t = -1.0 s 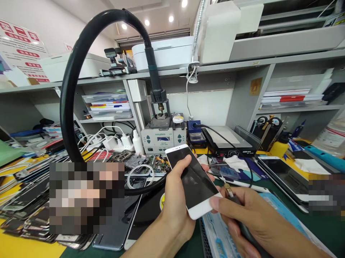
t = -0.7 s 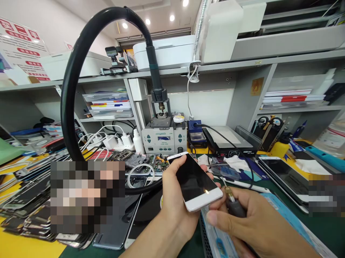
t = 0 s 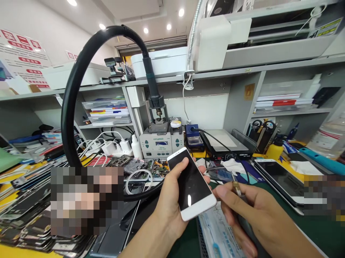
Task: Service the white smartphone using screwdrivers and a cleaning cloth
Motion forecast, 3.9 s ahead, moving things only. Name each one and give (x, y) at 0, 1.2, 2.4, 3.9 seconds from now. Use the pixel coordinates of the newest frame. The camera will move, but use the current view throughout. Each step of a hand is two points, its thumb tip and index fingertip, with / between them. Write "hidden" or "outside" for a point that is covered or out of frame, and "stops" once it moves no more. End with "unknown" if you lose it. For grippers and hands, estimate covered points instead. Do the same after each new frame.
white smartphone: (191, 183) (194, 187) (200, 197) (208, 210)
dark gray electric screwdriver: (250, 224) (251, 225) (255, 218) hidden
left hand: (187, 158)/(196, 161) (192, 158)/(200, 173) (207, 167)/(207, 171) (226, 183)/(224, 194)
right hand: (214, 186)/(223, 221) (207, 205)/(221, 225) (209, 197)/(226, 218) (254, 216)/(227, 204)

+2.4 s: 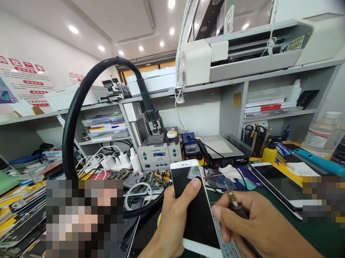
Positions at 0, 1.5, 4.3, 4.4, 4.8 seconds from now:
white smartphone: (195, 208) (203, 221) (201, 223) stops
left hand: (199, 177)/(201, 181) (218, 193)/(219, 204) (210, 189)/(211, 191) (210, 189)/(211, 192) (213, 193)/(214, 199)
right hand: (203, 207)/(221, 229) (247, 224)/(223, 214) unknown

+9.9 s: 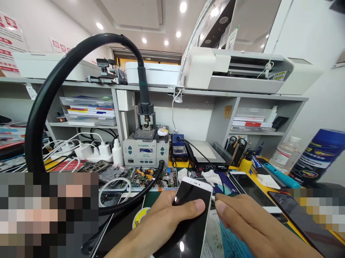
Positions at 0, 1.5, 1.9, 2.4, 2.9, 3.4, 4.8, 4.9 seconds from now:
white smartphone: (189, 222) (198, 218) (196, 220) (184, 217) (174, 207) (167, 198) (176, 207) (175, 208)
dark gray electric screwdriver: hidden (251, 224) (252, 213) (235, 220) (238, 232) (231, 229) (229, 221) (230, 218)
left hand: (206, 201)/(207, 203) (218, 217)/(210, 200) (216, 216)/(209, 203) (197, 190)/(195, 203) (177, 173)/(181, 186) (172, 171)/(176, 178) (184, 190)/(177, 192) (184, 187)/(179, 191)
right hand: (221, 203)/(216, 215) (229, 189)/(232, 222) (212, 190)/(223, 211) (196, 202)/(212, 221) (203, 236)/(207, 243) (199, 224)/(212, 228) (200, 208)/(208, 226) (201, 200)/(206, 221)

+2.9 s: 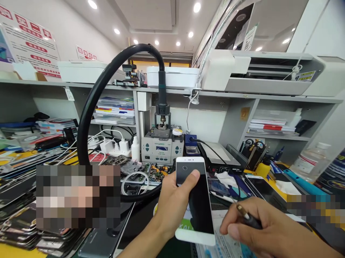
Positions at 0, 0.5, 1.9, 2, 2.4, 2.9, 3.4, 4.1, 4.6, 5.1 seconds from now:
white smartphone: (195, 201) (189, 192) (197, 200) (197, 201) (192, 193) (196, 199) (206, 212) (209, 214) (209, 215) (206, 212)
dark gray electric screwdriver: (259, 231) (250, 228) (248, 219) (249, 217) (251, 230) outside (262, 249) (264, 243) (264, 236) (258, 237)
left hand: (197, 170)/(200, 183) (193, 167)/(195, 175) (205, 186)/(197, 188) (206, 183)/(198, 187) (185, 164)/(188, 169) (189, 168)/(193, 170) (203, 176)/(206, 175) (205, 185)/(200, 180) (215, 189)/(214, 189) (207, 187)/(206, 187)
right hand: (224, 229)/(225, 238) (218, 219)/(230, 225) (219, 205)/(226, 223) (220, 198)/(223, 218) (213, 202)/(226, 216) (206, 194)/(224, 253) (214, 195)/(237, 227) (221, 191)/(240, 217) (225, 176)/(239, 211) (220, 179)/(232, 201)

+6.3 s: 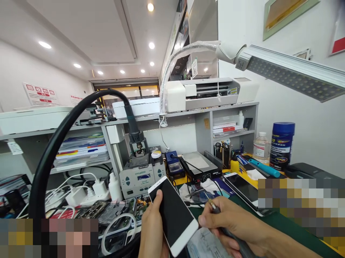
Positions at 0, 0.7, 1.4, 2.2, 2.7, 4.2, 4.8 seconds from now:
white smartphone: (172, 215) (187, 191) (184, 197) (184, 198) (187, 200) (182, 200) (180, 199)
dark gray electric screwdriver: (233, 235) (239, 222) (235, 218) (235, 214) (235, 216) (240, 218) (240, 217)
left hand: (163, 189)/(166, 191) (188, 188)/(186, 174) (196, 199)/(171, 181) (195, 204)/(183, 184) (201, 209)/(185, 183) (194, 204)/(173, 182) (190, 203)/(167, 180)
right hand: (196, 217)/(208, 223) (203, 186)/(220, 207) (204, 190)/(219, 209) (206, 185)/(222, 208) (206, 191)/(219, 209) (209, 182)/(219, 210) (208, 187)/(220, 208)

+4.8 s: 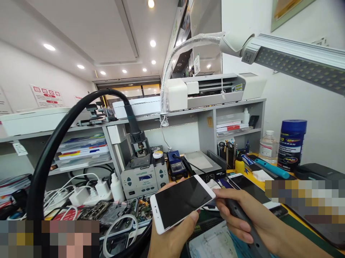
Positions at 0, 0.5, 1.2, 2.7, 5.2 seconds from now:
white smartphone: (182, 203) (173, 196) (171, 193) (168, 190) hidden
dark gray electric screwdriver: (247, 224) (250, 224) (247, 228) (243, 233) (228, 241)
left hand: (193, 208)/(168, 182) (184, 195)/(167, 180) (182, 194)/(165, 181) (166, 182)/(176, 188) unknown
right hand: (212, 190)/(225, 213) (212, 192)/(219, 200) (210, 187)/(217, 200) (205, 194)/(215, 214) (205, 253)/(210, 239)

